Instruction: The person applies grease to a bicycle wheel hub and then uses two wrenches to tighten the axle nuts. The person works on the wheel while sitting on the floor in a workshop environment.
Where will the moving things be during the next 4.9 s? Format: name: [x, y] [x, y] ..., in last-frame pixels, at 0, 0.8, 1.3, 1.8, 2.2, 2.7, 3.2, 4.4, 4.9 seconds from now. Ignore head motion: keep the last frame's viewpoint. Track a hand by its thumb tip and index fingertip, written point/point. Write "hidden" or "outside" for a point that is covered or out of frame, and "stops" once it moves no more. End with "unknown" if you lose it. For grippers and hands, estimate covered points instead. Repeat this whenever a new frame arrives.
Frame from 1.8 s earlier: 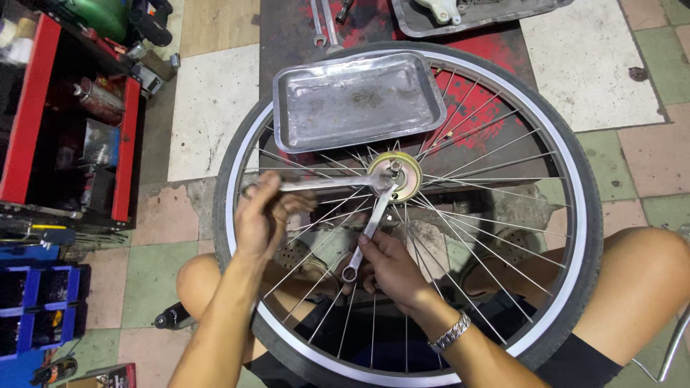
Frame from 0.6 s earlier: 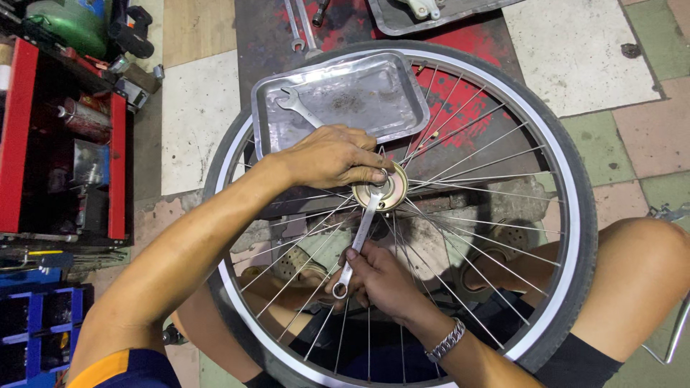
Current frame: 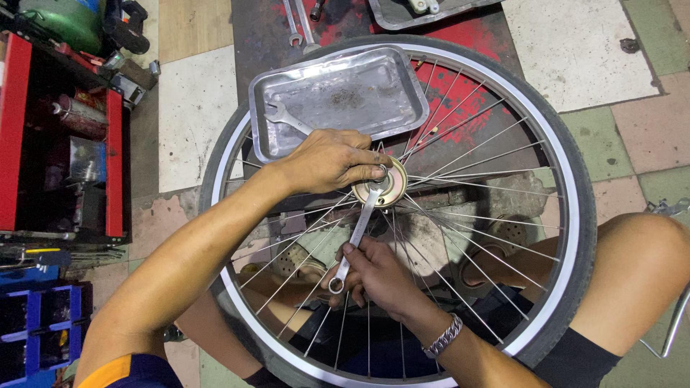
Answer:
long silver combination wrench: [309, 131] [374, 237] [348, 170] [330, 122] [337, 236] [319, 189] [307, 155] hidden [453, 148]
shorter silver combination wrench: [356, 235] [355, 219] [351, 231] stops
left hand: [380, 177]/[389, 163] [359, 298]/[365, 283] [495, 138]/[523, 95] [318, 76]/[292, 60] [314, 285]/[322, 263] [491, 113]/[494, 81] [276, 136]/[257, 119] [506, 95]/[484, 65] [524, 149]/[513, 114]
right hand: [348, 244]/[339, 256] [348, 247]/[332, 242] [341, 239]/[335, 254] stops

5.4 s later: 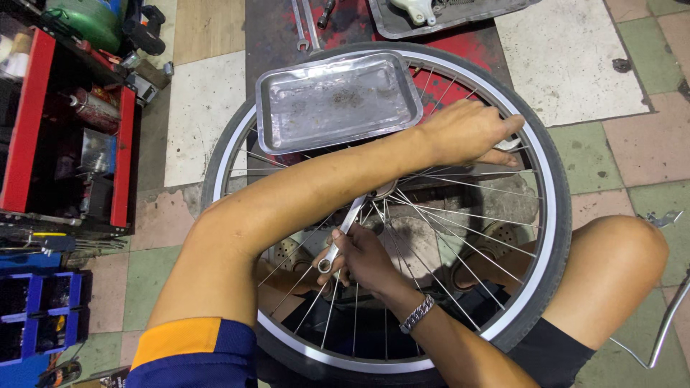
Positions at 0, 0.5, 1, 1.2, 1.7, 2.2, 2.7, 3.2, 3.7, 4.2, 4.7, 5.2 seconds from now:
long silver combination wrench: [448, 162] [441, 152] [441, 147] [436, 135] [422, 126] [433, 136] [440, 151] [444, 166] [414, 120] [314, 154] [316, 149] [320, 191]
left hand: [516, 168]/[514, 127] [504, 153]/[500, 112] [509, 146]/[498, 105] [504, 125]/[485, 89] [481, 101]/[459, 76] [494, 125]/[474, 96] [503, 153]/[494, 115] [502, 183]/[500, 149] [489, 83]/[472, 61] [289, 123]/[277, 126] [294, 118]/[281, 136] [302, 217]/[295, 196]

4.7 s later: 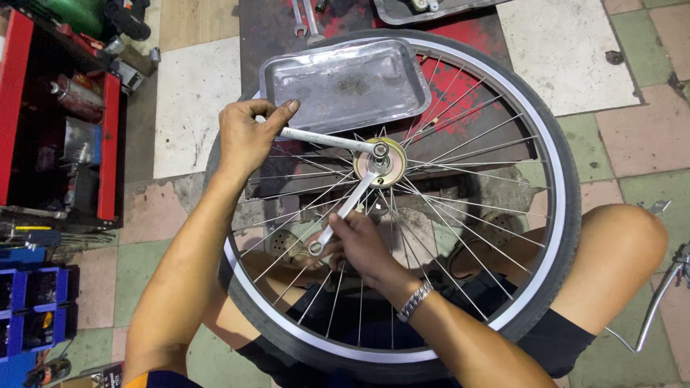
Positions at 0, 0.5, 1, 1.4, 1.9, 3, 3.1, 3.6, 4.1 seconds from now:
long silver combination wrench: [318, 138] [326, 181] [327, 165] [328, 154] [328, 142] [327, 138] [324, 131] [341, 133] [315, 90]
shorter silver combination wrench: [346, 208] [345, 208] [345, 207] [343, 210] [345, 208] [345, 208] [348, 213] [389, 226] [390, 224]
left hand: [296, 106]/[282, 125] [307, 208]/[300, 186] [490, 121]/[487, 108] [352, 85]/[348, 91] [396, 154]/[377, 147] [371, 159]/[365, 145] [374, 151]/[357, 142] [386, 153]/[376, 130] [358, 98]/[339, 85]
right hand: [333, 212]/[329, 226] [333, 216]/[327, 226] [330, 218]/[321, 225] [329, 216]/[320, 227] [330, 214]/[321, 223] [331, 215]/[324, 227] [333, 224]/[326, 236] [372, 241]/[364, 245] [377, 236]/[369, 245]

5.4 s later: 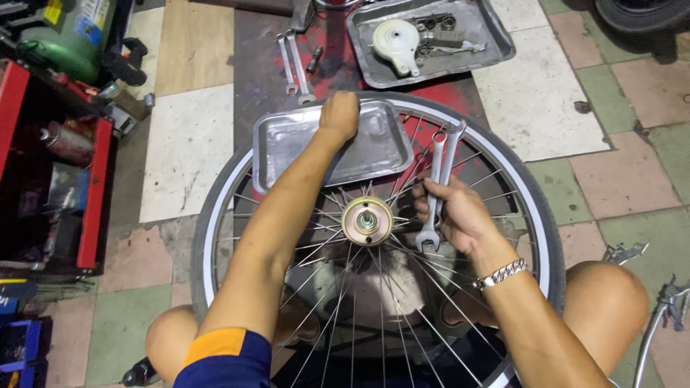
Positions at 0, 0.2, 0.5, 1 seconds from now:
long silver combination wrench: [445, 176] [466, 159] [490, 109] [474, 113]
shorter silver combination wrench: [433, 191] [458, 164] [485, 113] [479, 118]
left hand: [358, 97]/[357, 98] [350, 124]/[345, 110] [326, 121]/[325, 114] [268, 164]/[252, 185]
right hand: [429, 182]/[423, 179] [451, 171]/[448, 168] [478, 118]/[483, 100] [506, 161]/[514, 141]

